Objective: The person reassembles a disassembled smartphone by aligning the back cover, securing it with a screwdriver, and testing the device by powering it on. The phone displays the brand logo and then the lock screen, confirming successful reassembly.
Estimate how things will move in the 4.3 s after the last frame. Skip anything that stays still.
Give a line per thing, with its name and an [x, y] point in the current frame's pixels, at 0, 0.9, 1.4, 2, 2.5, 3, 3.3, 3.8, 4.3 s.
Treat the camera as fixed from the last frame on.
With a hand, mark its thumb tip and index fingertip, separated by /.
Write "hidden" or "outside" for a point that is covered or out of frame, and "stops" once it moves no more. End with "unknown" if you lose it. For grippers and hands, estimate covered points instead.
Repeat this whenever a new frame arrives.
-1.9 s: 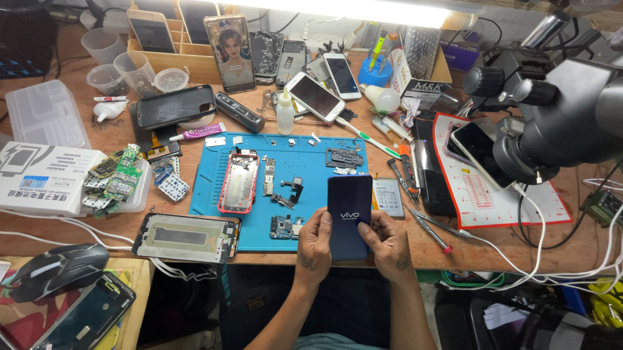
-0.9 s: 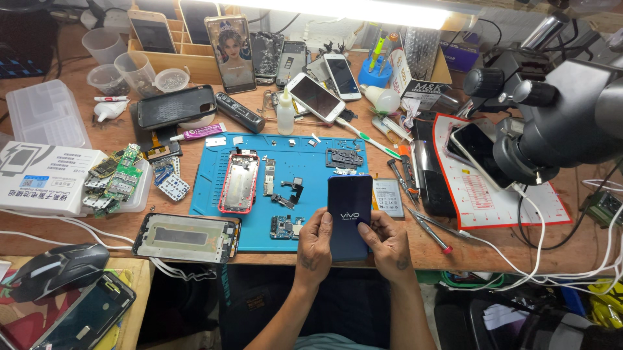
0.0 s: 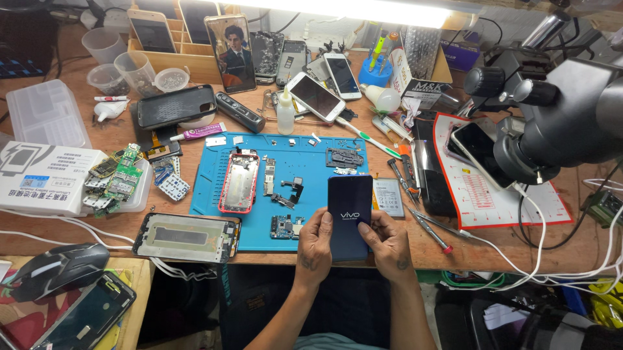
right hand: [361, 226]/[357, 218] [361, 226]/[357, 219] [362, 225]/[356, 219] [357, 224]/[360, 204] [385, 220]/[365, 209] [347, 241]/[361, 203] [368, 223]/[365, 205] stops

